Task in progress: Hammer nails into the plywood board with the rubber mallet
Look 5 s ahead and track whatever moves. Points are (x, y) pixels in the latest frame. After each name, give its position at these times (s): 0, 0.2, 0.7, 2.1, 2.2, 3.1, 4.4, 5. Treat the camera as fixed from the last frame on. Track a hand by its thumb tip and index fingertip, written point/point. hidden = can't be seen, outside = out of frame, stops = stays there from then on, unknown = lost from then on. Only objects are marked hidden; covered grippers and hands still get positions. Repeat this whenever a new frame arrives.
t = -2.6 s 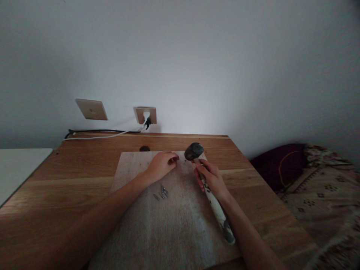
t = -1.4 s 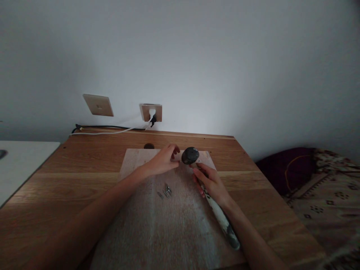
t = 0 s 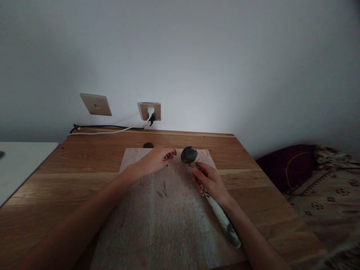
black rubber mallet with white handle: (209, 195) (209, 195) (209, 195) (190, 185) (190, 184) (188, 186) (189, 185) (185, 184)
left hand: (170, 159)/(175, 160) (171, 161)/(177, 162) (171, 161)/(178, 161) (170, 156)/(175, 145) (170, 155)/(175, 146) (162, 157)/(170, 153) (162, 153)/(166, 154) (163, 156)/(168, 148)
right hand: (191, 168)/(192, 173) (192, 168)/(192, 173) (191, 168)/(192, 174) (178, 159)/(179, 164) (177, 159)/(178, 164) (176, 161)/(177, 165) (178, 160)/(178, 162) (173, 159)/(174, 165)

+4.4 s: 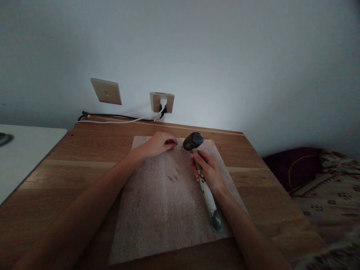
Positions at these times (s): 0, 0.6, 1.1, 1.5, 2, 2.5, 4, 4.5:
black rubber mallet with white handle: (203, 179) (200, 179) (192, 183) (215, 202) (201, 204) (190, 191) (204, 197) (189, 195)
left hand: (173, 146)/(177, 147) (174, 149)/(178, 142) (168, 149)/(177, 139) (178, 173)/(183, 174) (168, 155)/(174, 155) (164, 149)/(168, 149) (178, 183)/(184, 184) (156, 148)/(160, 148)
right hand: (193, 154)/(190, 156) (189, 153)/(188, 159) (180, 151)/(181, 161) (209, 169)/(204, 179) (198, 171)/(192, 183) (186, 160)/(182, 170) (203, 162)/(198, 171) (187, 161)/(183, 171)

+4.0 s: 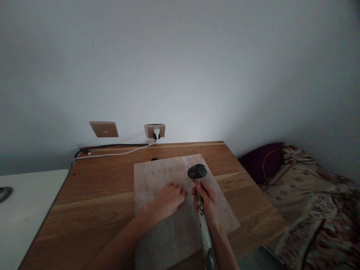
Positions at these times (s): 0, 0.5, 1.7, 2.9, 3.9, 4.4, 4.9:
black rubber mallet with white handle: (201, 213) (190, 213) (172, 206) (188, 213) (173, 211) (166, 207) (194, 213)
left hand: (180, 201)/(184, 201) (156, 172)/(160, 171) (155, 173)/(161, 164) (154, 173)/(159, 172) (152, 174)/(156, 169) (149, 174)/(156, 163) (153, 171)/(156, 162)
right hand: (197, 184)/(194, 190) (185, 185)/(183, 192) (163, 180)/(162, 183) (183, 183)/(179, 189) (165, 182)/(163, 188) (156, 181)/(157, 185) (201, 186)/(194, 192)

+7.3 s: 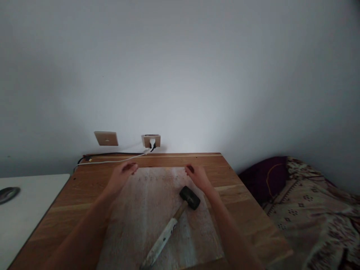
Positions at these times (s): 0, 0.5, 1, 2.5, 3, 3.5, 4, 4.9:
plywood board: (161, 214) (161, 214) (161, 214) (161, 214) (161, 214) (161, 214) (152, 211) (119, 214)
bunch of small metal nails: (160, 178) hidden hidden (156, 178) (158, 187) (158, 194) stops
left hand: (138, 167)/(138, 166) (146, 178)/(146, 181) (147, 175)/(146, 180) (156, 169)/(157, 170) (160, 179)/(163, 181) (154, 197)/(159, 189) (118, 236)/(124, 223) (68, 252)/(83, 232)
right hand: (185, 169)/(184, 172) (175, 177)/(180, 178) (169, 174)/(174, 180) (166, 174)/(167, 179) (163, 183)/(159, 174) (208, 207)/(204, 200) (193, 230)/(193, 212) (162, 232)/(164, 213)

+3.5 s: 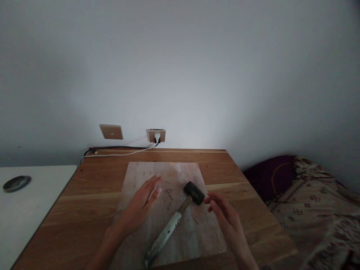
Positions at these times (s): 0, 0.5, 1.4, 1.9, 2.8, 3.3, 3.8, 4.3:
black rubber mallet with white handle: (176, 220) (176, 220) (176, 220) (176, 220) (214, 223) (214, 218) stops
plywood board: (165, 205) (156, 204) (123, 206) (167, 210) stops
left hand: (159, 191)/(163, 183) (123, 226)/(129, 214) (77, 238)/(90, 221) (135, 226)/(141, 214) (158, 179)/(157, 176) (169, 174)/(169, 177) (190, 175)/(192, 177) (192, 174)/(196, 174)
right hand: (213, 203)/(208, 196) (196, 224)/(196, 207) (165, 225)/(167, 206) (207, 227)/(209, 217) (207, 219)/(208, 210) (211, 217)/(209, 207) stops

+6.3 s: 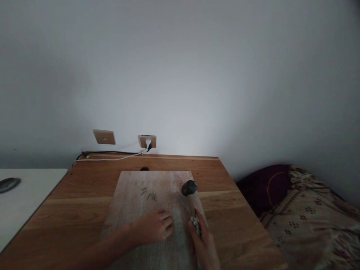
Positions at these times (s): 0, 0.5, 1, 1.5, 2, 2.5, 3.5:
black rubber mallet with white handle: (196, 224) (196, 223) (196, 227) (196, 226) (196, 227) (195, 226) (188, 209)
left hand: (170, 229)/(166, 230) (174, 181)/(177, 181) stops
right hand: (191, 221)/(193, 210) (192, 221)/(193, 210) (191, 221)/(193, 210) (192, 220)/(193, 210) (191, 220)/(191, 210) (191, 220)/(192, 209) (184, 205)/(185, 196)

